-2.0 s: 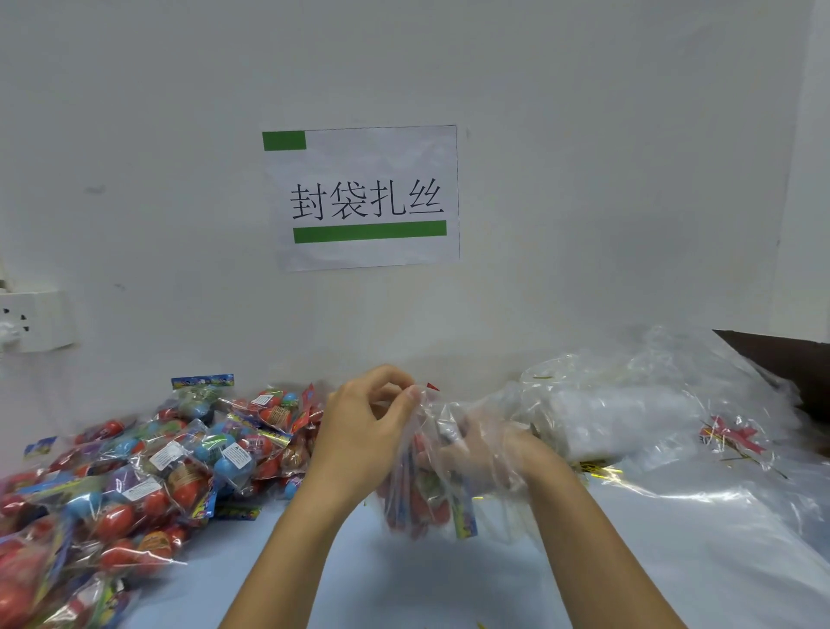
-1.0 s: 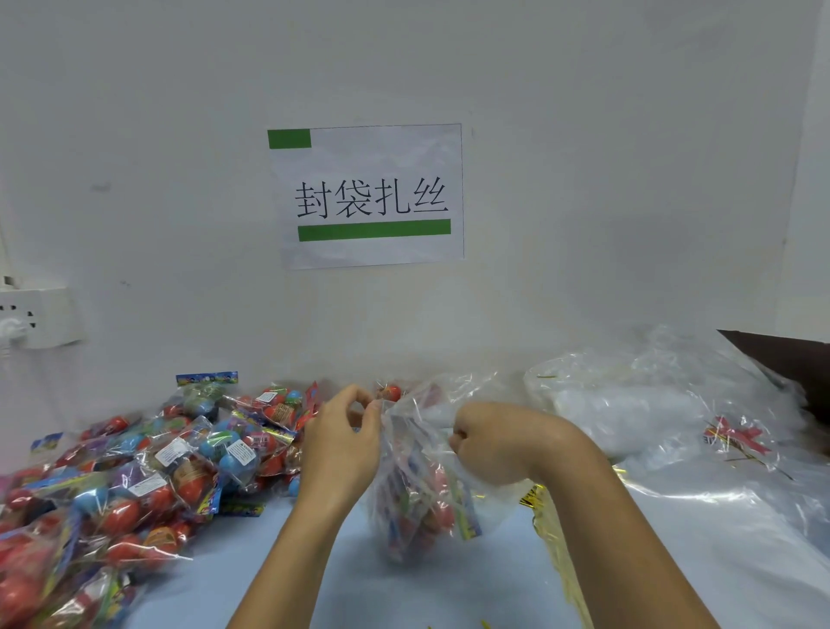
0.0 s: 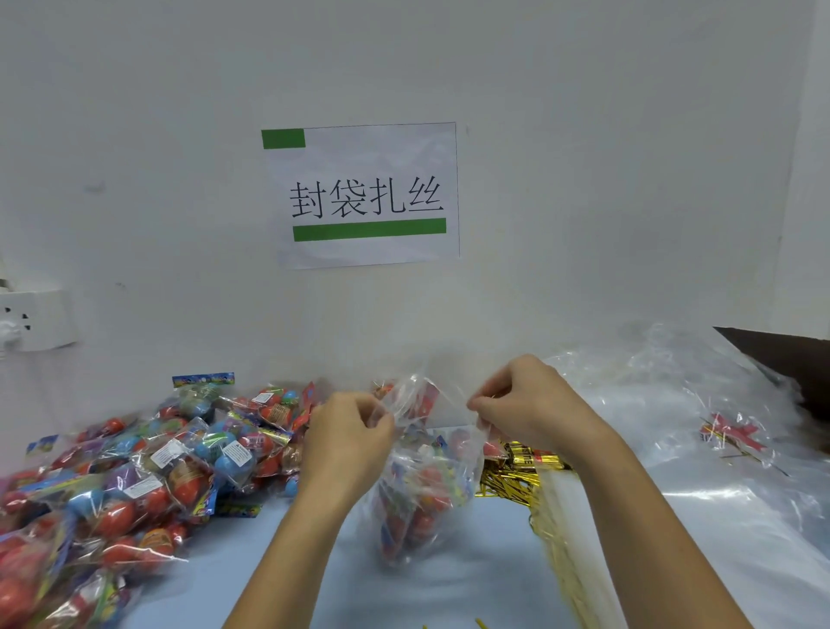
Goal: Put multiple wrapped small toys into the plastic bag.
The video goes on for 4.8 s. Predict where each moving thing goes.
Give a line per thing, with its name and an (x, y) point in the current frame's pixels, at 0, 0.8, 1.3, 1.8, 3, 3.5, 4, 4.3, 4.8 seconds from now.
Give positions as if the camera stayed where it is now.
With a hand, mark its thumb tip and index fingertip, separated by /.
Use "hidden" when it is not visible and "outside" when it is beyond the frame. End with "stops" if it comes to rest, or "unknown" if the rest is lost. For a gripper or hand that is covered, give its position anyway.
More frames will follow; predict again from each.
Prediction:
large clear plastic bag: (425, 467) (398, 463) (410, 460) (410, 467) (421, 476) (428, 487) (446, 519) (430, 509) (421, 501)
bunch of wrapped toy egg packets: (418, 502) (386, 510) (396, 500) (399, 500) (407, 515) (410, 517) (424, 536) (418, 526) (410, 519)
left hand: (398, 407)/(395, 426) (337, 356)/(350, 366) (337, 469)/(333, 429) (348, 460)/(341, 456) (341, 457)/(345, 462) (397, 434)/(394, 393) (449, 486)/(441, 506) (431, 452)/(429, 449) (327, 388)/(340, 389)
right hand: (485, 402)/(474, 421) (481, 370)/(471, 360) (507, 375)/(497, 367) (513, 385)/(501, 379) (541, 424)/(521, 420) (505, 374)/(480, 359) (475, 446)/(455, 439) (445, 389)/(429, 379) (422, 409)/(437, 413)

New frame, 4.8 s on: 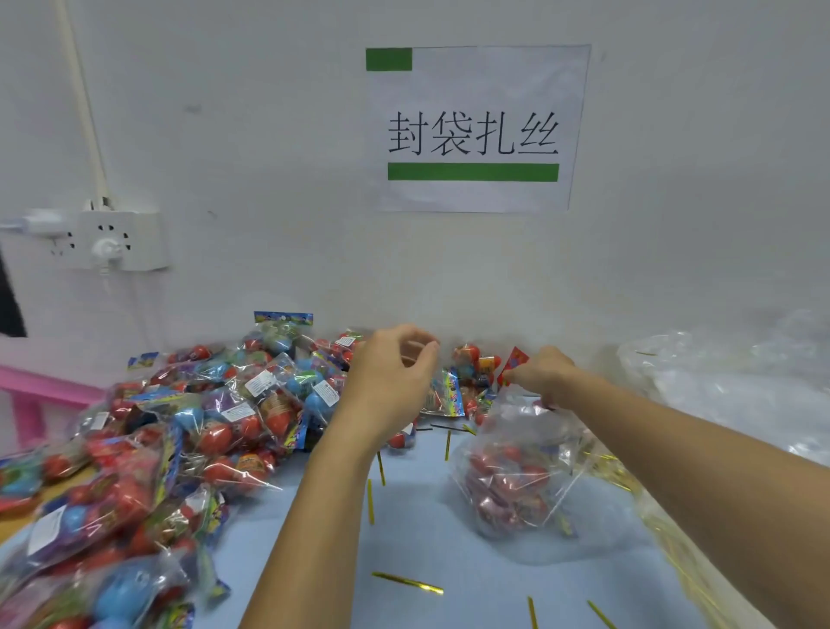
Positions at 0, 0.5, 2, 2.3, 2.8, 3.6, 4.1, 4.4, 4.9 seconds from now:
toy egg packet with red header: (485, 367) (474, 340) (399, 338) (431, 332) (491, 319) (542, 320) (560, 335) (590, 329) (659, 324)
toy egg packet with blue header: (482, 405) (482, 405) (446, 387) (503, 336) (594, 319) (602, 361) (589, 376) (598, 365) (650, 357)
left hand: (431, 336)/(442, 339) (417, 321)/(429, 317) (397, 327)/(395, 332) (424, 314)/(413, 321) (480, 300)/(468, 305) (537, 298)/(483, 268) (546, 305)/(539, 307) (549, 300)/(509, 291) (551, 473)/(520, 482)
right hand: (507, 374)/(526, 380) (498, 311)/(502, 321) (454, 362)/(456, 359) (513, 312)/(514, 320) (627, 314)/(612, 306) (592, 266)/(531, 314) (558, 330)/(530, 333) (578, 324)/(560, 327) (639, 309)/(630, 320)

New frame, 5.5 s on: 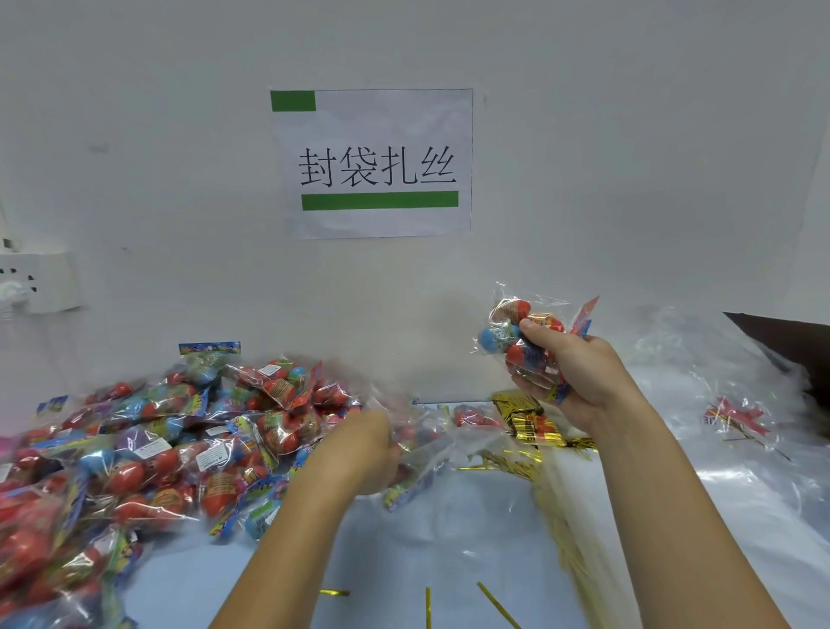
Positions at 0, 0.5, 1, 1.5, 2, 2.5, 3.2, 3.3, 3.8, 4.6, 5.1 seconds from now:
large clear plastic bag: (421, 457) (434, 450) (418, 448) (420, 451) (420, 448) (413, 453) (394, 436) (388, 441) (414, 433) (411, 433) (401, 435)
bunch of wrapped toy egg packets: (409, 467) (408, 486) (405, 465) (401, 467) (400, 474) (389, 472) (374, 456) (369, 456) (374, 454) (382, 450) (368, 456)
toy egg packet with red header: (532, 337) (531, 326) (482, 362) (474, 398) (467, 392) (410, 399) (391, 386) (392, 395) (426, 383) (428, 382) (410, 384)
toy egg packet with blue header: (533, 366) (537, 359) (483, 401) (477, 440) (474, 429) (414, 436) (405, 384) (407, 387) (417, 403) (432, 428) (426, 431)
left hand: (392, 441)/(387, 453) (421, 410)/(437, 384) (372, 378)/(414, 376) (384, 379)/(416, 341) (398, 387)/(421, 342) (377, 359)/(392, 357) (375, 337)/(388, 351) (383, 335)/(395, 348) (411, 380)/(396, 367) (409, 343)/(422, 338) (397, 347)/(413, 351)
right hand: (518, 327)/(519, 338) (521, 314)/(511, 324) (482, 375)/(481, 367) (465, 424)/(473, 398) (456, 401)/(472, 377) (405, 430)/(408, 390) (384, 395)/(386, 384) (379, 400)/(385, 399) (408, 391)/(417, 383) (407, 401)/(404, 390) (398, 406)/(395, 394)

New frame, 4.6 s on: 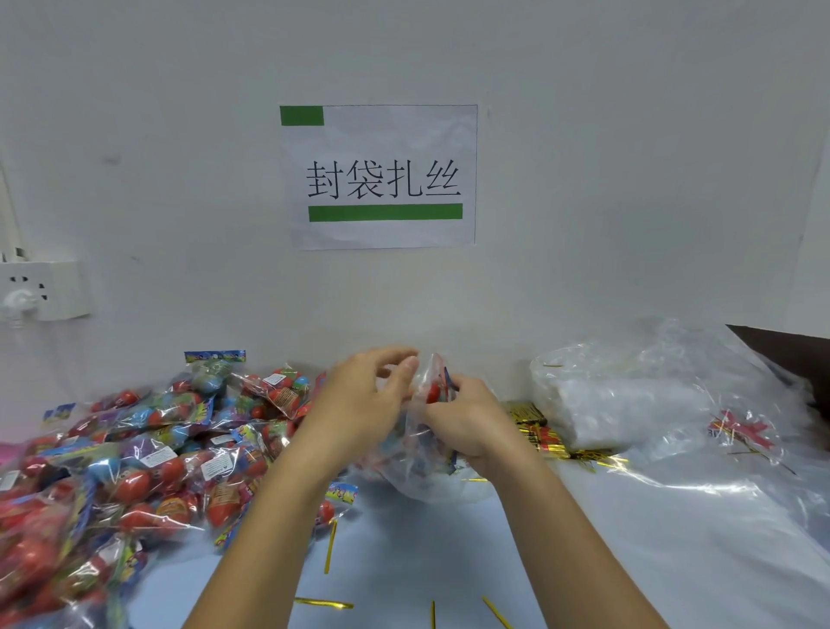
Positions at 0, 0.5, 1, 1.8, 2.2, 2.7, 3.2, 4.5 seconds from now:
large clear plastic bag: (415, 444) (405, 445) (405, 444) (411, 460) (402, 446) (406, 453) (407, 444) (421, 440)
toy egg packet with red header: (433, 393) (416, 394) (429, 394) (424, 398) (419, 400) (416, 397) (422, 389) (437, 419)
toy egg packet with blue header: (437, 438) (431, 442) (435, 435) (416, 449) (421, 436) (415, 440) (413, 426) (440, 440)
left hand: (415, 354)/(428, 349) (403, 358)/(419, 362) (401, 352)/(415, 359) (417, 365)/(424, 384) (395, 339)/(406, 358) (391, 386)/(403, 357) (399, 382)/(399, 361) (412, 484)/(400, 481)
right hand: (412, 411)/(409, 400) (403, 417)/(400, 405) (425, 411)/(431, 406) (402, 416)/(401, 420) (406, 411)/(418, 411) (412, 411)/(398, 394) (418, 402)/(417, 394) (434, 401)/(420, 402)

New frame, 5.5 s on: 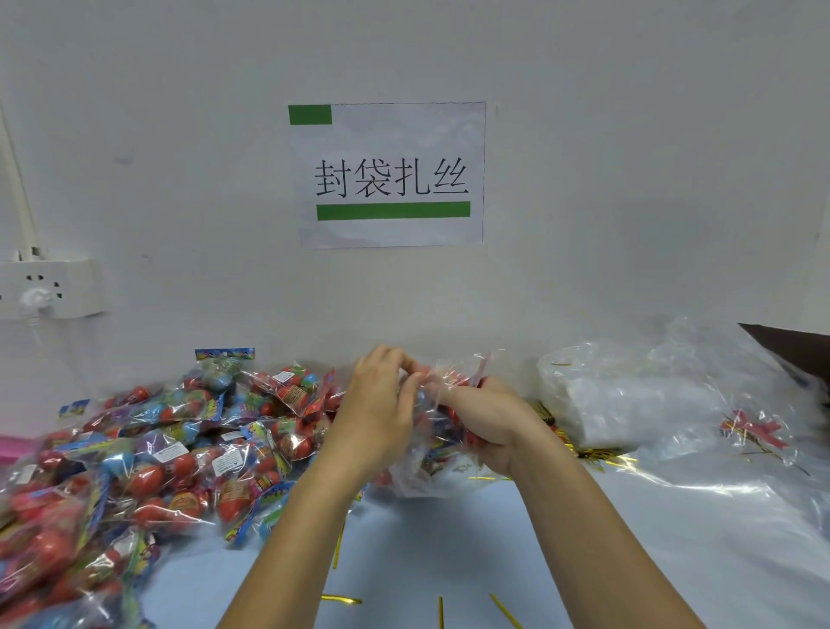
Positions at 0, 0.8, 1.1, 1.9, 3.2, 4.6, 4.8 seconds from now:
large clear plastic bag: (428, 438) (443, 455) (449, 460) (463, 458) (457, 461) (434, 439) (430, 439)
bunch of wrapped toy egg packets: (399, 477) (404, 479) (423, 483) (439, 496) (429, 498) (451, 474) (448, 474)
toy egg packet with red header: (445, 402) (443, 429) (444, 430) (447, 433) (444, 435) (401, 448) (394, 454)
toy egg packet with blue header: (444, 437) (446, 458) (447, 457) (451, 455) (440, 459) (425, 455) (420, 458)
left hand: (418, 368)/(423, 378) (476, 404)/(485, 388) (502, 396)/(515, 398) (414, 407)/(420, 406) (427, 421)/(427, 406) (389, 414)/(388, 410) (405, 393)/(401, 377)
right hand: (417, 389)/(422, 398) (434, 414)/(422, 410) (425, 384)/(422, 384) (436, 414)/(428, 418) (460, 408)/(444, 426) (475, 400)/(480, 411) (465, 393)/(473, 410)

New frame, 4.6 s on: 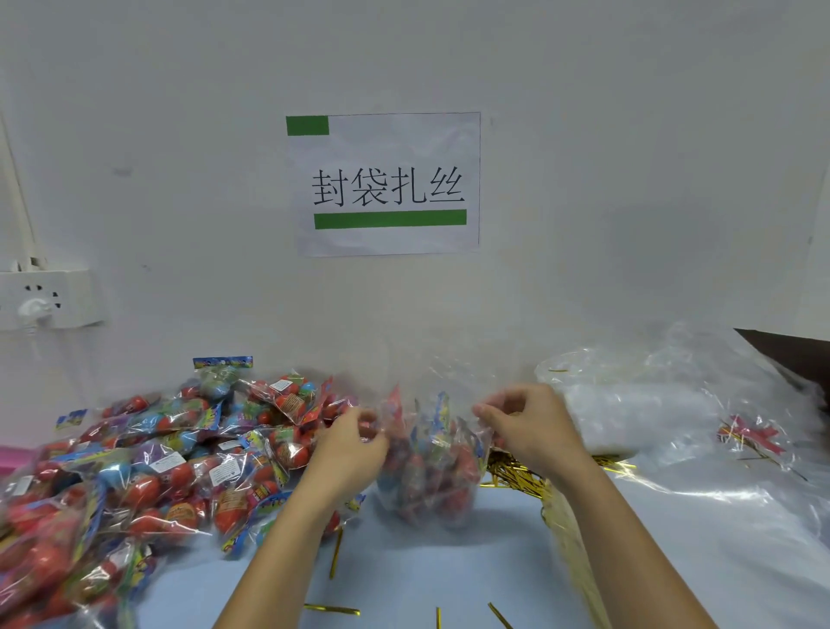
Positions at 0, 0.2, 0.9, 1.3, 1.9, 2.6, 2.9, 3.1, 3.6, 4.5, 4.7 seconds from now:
large clear plastic bag: (432, 447) (428, 448) (435, 419) (438, 443) (434, 440) (437, 452) (435, 446) (436, 448) (435, 449) (423, 462) (419, 462)
bunch of wrapped toy egg packets: (449, 482) (446, 483) (461, 454) (469, 483) (464, 488) (464, 491) (463, 490) (462, 491) (462, 492) (450, 506) (449, 506)
toy egg packet with red header: (398, 457) (391, 463) (393, 445) (399, 472) (389, 471) (391, 480) (391, 478) (389, 480) (388, 481) (385, 511) (384, 518)
toy egg packet with blue header: (423, 463) (417, 467) (421, 451) (427, 478) (419, 482) (421, 487) (419, 485) (419, 487) (418, 488) (416, 505) (416, 508)
left hand: (386, 423)/(385, 418) (402, 401)/(398, 385) (387, 372)/(385, 379) (374, 366)/(375, 381) (375, 361)/(359, 351) (405, 369)/(397, 370) (387, 358)/(378, 360) (416, 369)/(407, 360) (412, 374)/(416, 383) (358, 371)/(371, 358) (347, 355)/(359, 354)
right hand: (472, 407)/(477, 419) (462, 401)/(470, 418) (478, 369)/(490, 380) (480, 373)/(490, 380) (477, 376)/(491, 374) (451, 358)/(463, 353) (477, 334)/(492, 342) (453, 350)/(460, 316) (452, 362)/(464, 369) (483, 346)/(489, 354) (479, 345)/(484, 353)

